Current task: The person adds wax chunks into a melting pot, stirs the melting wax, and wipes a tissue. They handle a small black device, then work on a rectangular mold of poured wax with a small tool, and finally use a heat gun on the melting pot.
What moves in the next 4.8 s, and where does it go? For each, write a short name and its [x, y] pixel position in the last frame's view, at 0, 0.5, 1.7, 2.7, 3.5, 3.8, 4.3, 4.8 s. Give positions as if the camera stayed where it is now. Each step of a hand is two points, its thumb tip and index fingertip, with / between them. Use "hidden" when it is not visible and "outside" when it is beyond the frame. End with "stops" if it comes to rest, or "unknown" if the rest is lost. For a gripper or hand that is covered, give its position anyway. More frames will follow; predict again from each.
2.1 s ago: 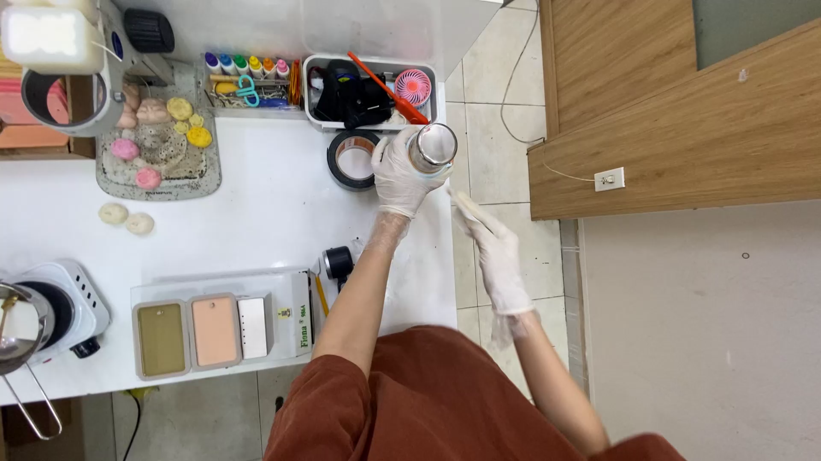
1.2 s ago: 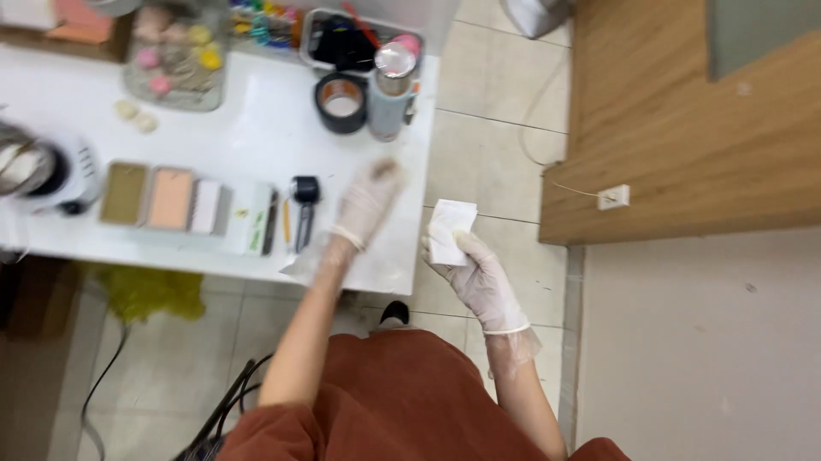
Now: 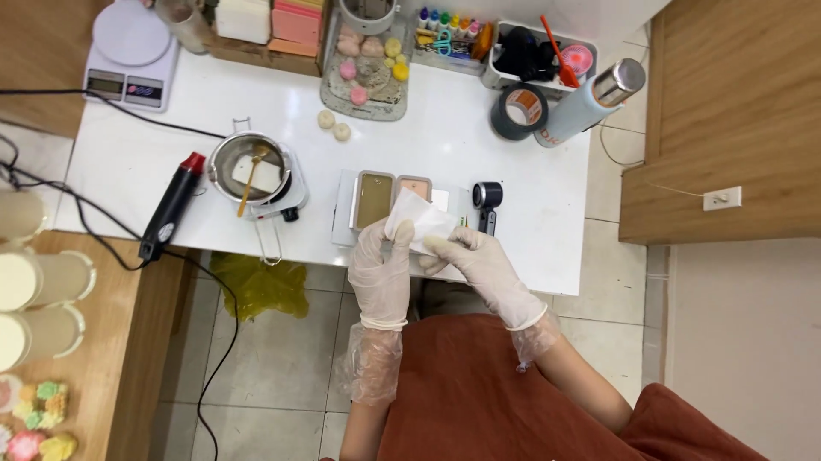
white folded tissue: [418, 220] [476, 138] [433, 112] stops
small black handheld device: [488, 205] [488, 205] [490, 221] [457, 127] [445, 117] [434, 108] [436, 97] [436, 97]
gold stirring spoon: [250, 179] [250, 179] [250, 179] [250, 179] [250, 179] [250, 179] [250, 179] [254, 136]
left hand: [409, 229]/[401, 222] [373, 219]/[359, 215] [379, 240]/[369, 239] [352, 302]/[340, 303] [379, 283]/[366, 283] [339, 279]/[328, 280] [192, 223]/[185, 215] [182, 217]/[190, 212]
right hand: [434, 242]/[430, 246] [489, 152]/[484, 163] [487, 208]/[513, 201] [463, 139]/[468, 130] [453, 134]/[465, 101] [422, 116]/[424, 92] [272, 227]/[247, 195] [275, 153]/[278, 147]

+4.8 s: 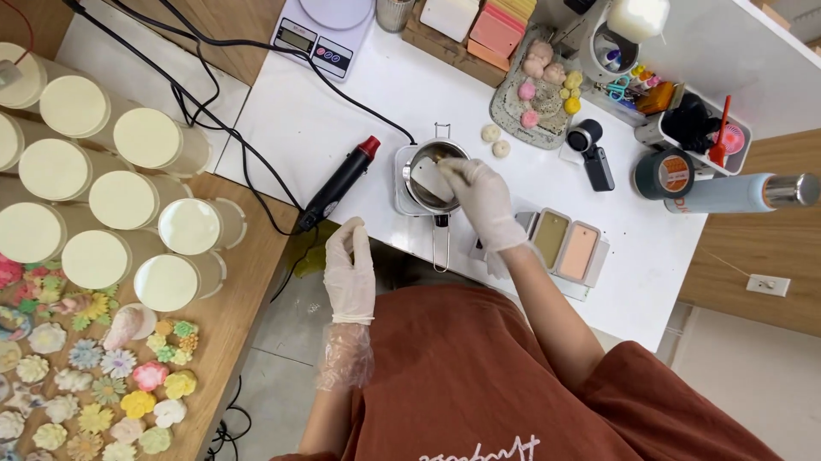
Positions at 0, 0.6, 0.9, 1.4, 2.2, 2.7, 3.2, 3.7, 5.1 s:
gold stirring spoon: [439, 164] [447, 178] [440, 178] [454, 173] [446, 180] [441, 178] [445, 170] [442, 175] [440, 175]
left hand: [360, 232]/[356, 223] [396, 234]/[389, 228] stops
right hand: [442, 178]/[442, 171] [453, 172]/[453, 180] [449, 178]/[450, 184] [466, 170]/[461, 176] [453, 179]/[450, 184] [451, 179]/[449, 184] [458, 168]/[452, 174] [447, 172]/[443, 179] [446, 169]/[440, 169]

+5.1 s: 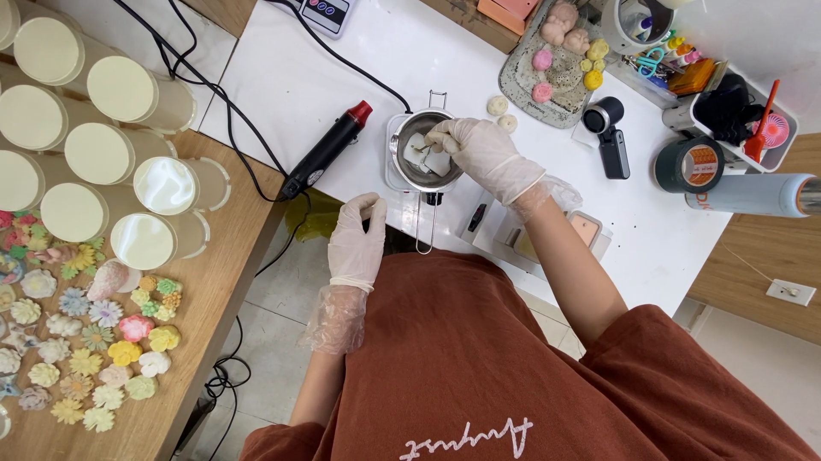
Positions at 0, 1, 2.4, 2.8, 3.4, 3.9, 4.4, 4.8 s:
left hand: [382, 205]/[374, 199] [378, 207]/[370, 201] [378, 206]/[371, 201] [377, 208]/[371, 203] [372, 214]/[365, 207] stops
right hand: [436, 138]/[430, 138] [449, 121]/[440, 132] [429, 144]/[429, 153] [433, 150]/[433, 156] [449, 135]/[445, 140] [437, 139]/[441, 143] [449, 132]/[449, 138] [442, 140]/[446, 143]

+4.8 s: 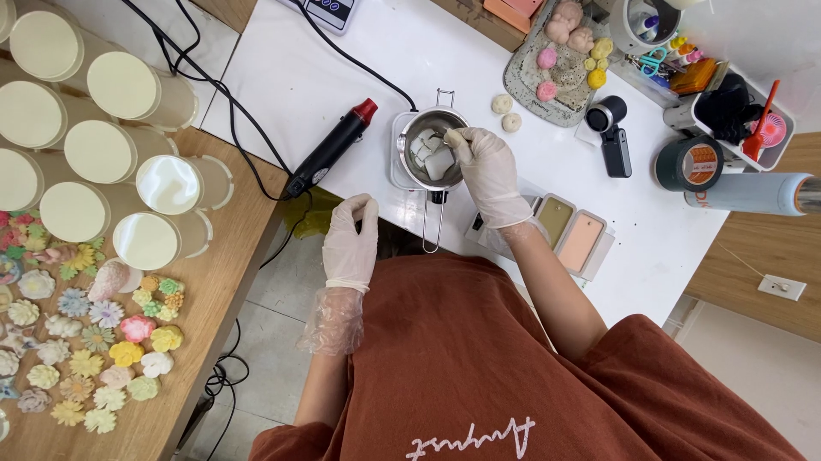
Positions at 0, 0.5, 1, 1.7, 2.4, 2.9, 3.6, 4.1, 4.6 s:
gold stirring spoon: [440, 137] [432, 146] [453, 128] [442, 143] [445, 148] [440, 141] [453, 149] stops
right hand: [446, 135]/[449, 139] [438, 148]/[443, 151] [469, 117]/[464, 126] [462, 134]/[453, 142] [459, 141]/[459, 147] [444, 144]/[452, 149] [466, 143]/[464, 149] [461, 149]/[460, 156] [463, 146]/[462, 149]

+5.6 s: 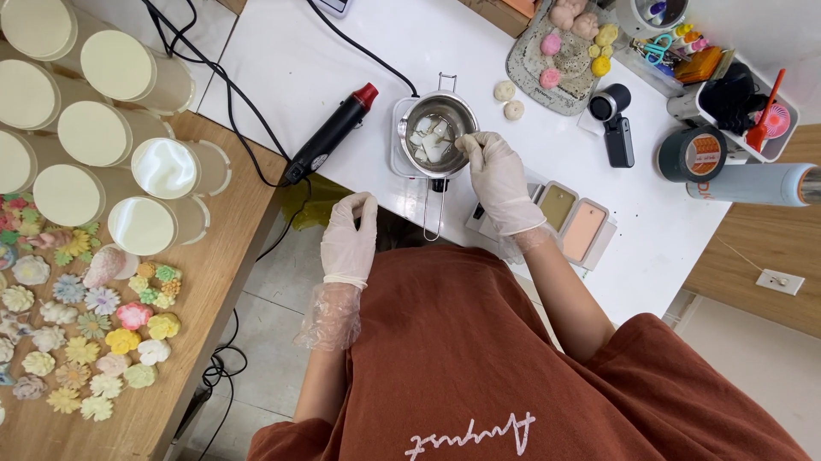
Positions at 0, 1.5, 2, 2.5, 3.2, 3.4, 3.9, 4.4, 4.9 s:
left hand: [372, 201]/[367, 198] [365, 205]/[359, 202] [366, 203]/[361, 200] [365, 207]/[360, 204] [366, 219]/[361, 215] [358, 224]/[352, 220] [358, 216]/[354, 214] [364, 202]/[357, 200] [368, 192]/[362, 191]
right hand: [465, 140]/[463, 143] [480, 121]/[472, 131] [471, 130]/[465, 136] [465, 134]/[462, 140] [463, 132]/[458, 140] [469, 127]/[462, 139] [454, 133]/[453, 141] [457, 127]/[453, 136] [432, 143]/[438, 152]

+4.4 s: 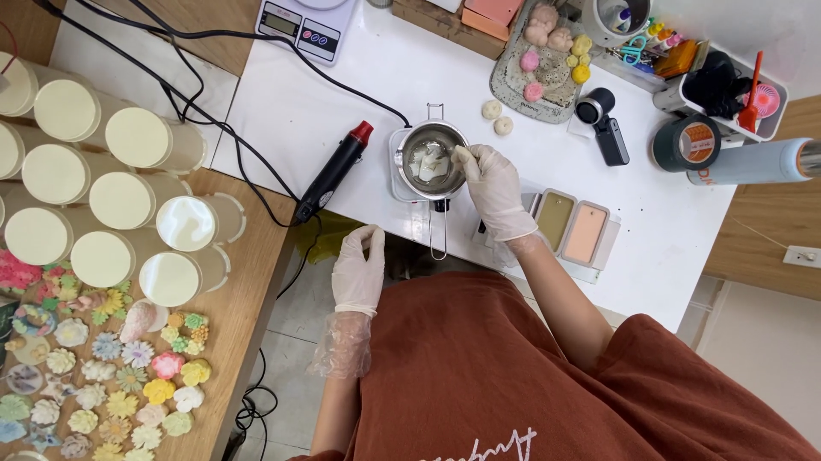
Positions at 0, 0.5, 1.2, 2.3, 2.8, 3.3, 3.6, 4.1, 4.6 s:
left hand: [379, 233]/[373, 231] [382, 223]/[376, 222] [387, 222]/[380, 220] [395, 226]/[389, 223] [389, 224]/[383, 222] [386, 222]/[379, 220] stops
right hand: [458, 151]/[455, 159] [436, 168]/[443, 175] [456, 159]/[453, 170] [443, 167]/[448, 173] [437, 166]/[441, 170] [447, 159]/[450, 166] [449, 152]/[451, 163] [440, 143]/[446, 152] [446, 133]/[447, 145]

